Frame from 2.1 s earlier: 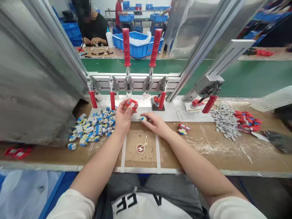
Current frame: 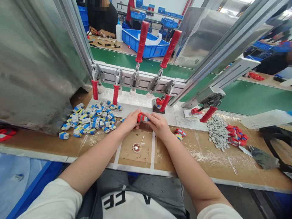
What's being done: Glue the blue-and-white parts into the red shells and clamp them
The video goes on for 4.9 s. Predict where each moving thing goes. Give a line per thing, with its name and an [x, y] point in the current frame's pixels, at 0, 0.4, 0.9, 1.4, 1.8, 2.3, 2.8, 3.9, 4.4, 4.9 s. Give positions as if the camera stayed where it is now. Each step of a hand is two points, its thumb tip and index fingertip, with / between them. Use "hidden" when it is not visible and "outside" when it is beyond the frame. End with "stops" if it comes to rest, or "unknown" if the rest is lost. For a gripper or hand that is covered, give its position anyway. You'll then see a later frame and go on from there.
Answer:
red plastic shell: [141, 117] [146, 116] [148, 115] [150, 112] [148, 106] [149, 103] [157, 101] stops
assembled red shell with insert: [159, 102] [159, 102] [159, 102] [159, 102] [159, 102] [165, 98] [165, 132] [168, 130] stops
small red-handled toggle clamp lever: [165, 103] [165, 103] [165, 103] [165, 103] [192, 69] [184, 57] [184, 57] [175, 105] [173, 102] [173, 102]
left hand: [143, 106]/[141, 117] [144, 109]/[148, 108] [144, 110]/[150, 110] [153, 118]/[151, 110] [156, 111]/[150, 107] [153, 107]/[150, 102] [160, 106]/[158, 101] [162, 104]/[160, 99] stops
right hand: [145, 121]/[141, 113] [145, 118]/[144, 107] [146, 115]/[144, 110] [165, 105]/[163, 108] [210, 66]/[197, 63] [160, 98]/[167, 98] [160, 137]/[164, 132] [183, 93]/[175, 101] [158, 114]/[161, 109] [162, 109]/[164, 106]

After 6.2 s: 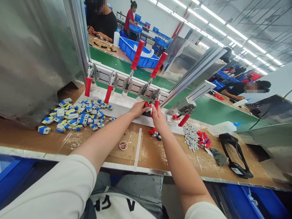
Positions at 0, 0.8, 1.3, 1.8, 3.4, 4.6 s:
assembled red shell with insert: [153, 131] [171, 132] [197, 106] [205, 100] hidden hidden
assembled red shell with insert: [158, 136] [174, 137] [193, 110] hidden hidden hidden
left hand: [149, 108]/[148, 104] [146, 106]/[148, 101] [145, 106]/[147, 101] [145, 106]/[148, 100] outside outside
right hand: [152, 107]/[151, 105] [168, 133]/[171, 126] [202, 103]/[196, 105] [202, 98]/[194, 97] unknown

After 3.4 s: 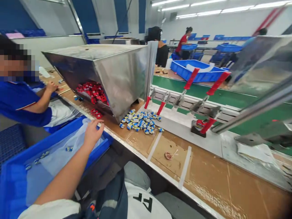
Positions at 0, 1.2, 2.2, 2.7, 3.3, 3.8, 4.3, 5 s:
red plastic shell: hidden hidden [143, 146] [167, 137] [172, 139] [172, 139] [172, 139] [156, 118]
glue swab stick: hidden [175, 155] [174, 150] [174, 148] [182, 139] [182, 140] [182, 139] [172, 152]
left hand: [104, 123]/[104, 120] [104, 115]/[97, 110] [147, 151]/[143, 143] [172, 142]/[167, 133] [176, 145]/[176, 135] [176, 145]/[176, 135] [176, 144]/[175, 135] [162, 120]/[155, 112]

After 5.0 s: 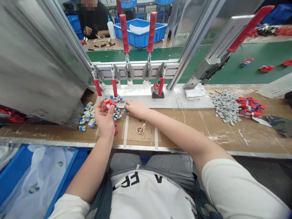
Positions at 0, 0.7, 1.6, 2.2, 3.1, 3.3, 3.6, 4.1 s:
red plastic shell: [156, 88] [156, 88] [156, 88] [156, 88] [156, 88] [161, 92] [163, 90] [164, 90]
small red-handled toggle clamp lever: [161, 86] [161, 86] [161, 86] [161, 86] [175, 24] [175, 25] [173, 25] [176, 38]
red plastic shell: [109, 105] [141, 95] [145, 100] [141, 101] [150, 90] [157, 90] [156, 88] [156, 86]
blue-and-white part: [126, 110] [154, 95] [153, 97] [148, 103] [153, 95] hidden hidden hidden
left hand: [114, 105]/[106, 98] [146, 98]/[140, 91] [144, 95]/[147, 96] [148, 100]/[147, 105] [155, 89]/[154, 88] [161, 93]/[162, 89] [161, 92]/[160, 86] [159, 89]/[159, 83]
right hand: [127, 114]/[127, 109] [156, 93]/[152, 93] [153, 100]/[149, 94] [148, 105]/[142, 101] [184, 16]/[171, 25] [179, 26]/[178, 21] [176, 25]/[174, 22] [185, 2]/[169, 32]

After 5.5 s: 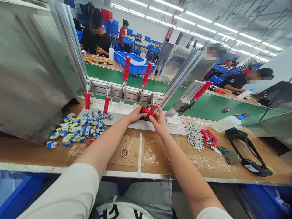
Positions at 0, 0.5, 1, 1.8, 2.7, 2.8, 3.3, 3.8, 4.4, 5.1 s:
red plastic shell: hidden hidden [157, 122] [172, 143] stops
red plastic shell: [92, 149] [92, 149] [92, 149] [119, 134] [124, 132] [124, 132] [125, 134] [125, 135] [125, 135] [93, 122]
glue swab stick: [125, 151] [125, 151] [125, 151] [127, 144] [128, 145] [128, 144] [133, 132] [134, 131] [134, 133] [126, 150]
left hand: [146, 113]/[147, 108] [145, 115]/[145, 108] [93, 141]/[95, 136] [124, 139]/[122, 133] [129, 138]/[128, 127] [129, 138]/[129, 128] [129, 139]/[130, 130] [130, 140]/[131, 131] [130, 139]/[131, 130] [100, 124]/[91, 113]
right hand: [149, 116]/[155, 105] [146, 119]/[147, 111] [154, 124]/[154, 119] [127, 146]/[132, 151] [126, 146]/[135, 150] [127, 146]/[136, 149] [137, 128]/[141, 136] [137, 128]/[141, 135] [137, 129]/[141, 137] [109, 119]/[111, 116]

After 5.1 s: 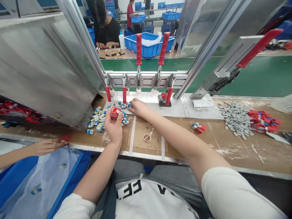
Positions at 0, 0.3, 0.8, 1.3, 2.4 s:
red plastic shell: [115, 113] [129, 110] [150, 107] [150, 107] [207, 99]
blue-and-white part: [130, 105] [142, 104] [162, 103] [156, 108] hidden
left hand: [121, 113]/[113, 105] [135, 112]/[129, 105] [153, 111]/[150, 101] [153, 113]/[150, 105] [213, 104]/[209, 100]
right hand: [129, 108]/[130, 106] [139, 107]/[139, 103] [165, 103]/[162, 99] [157, 109]/[156, 104] [241, 86]/[233, 88]

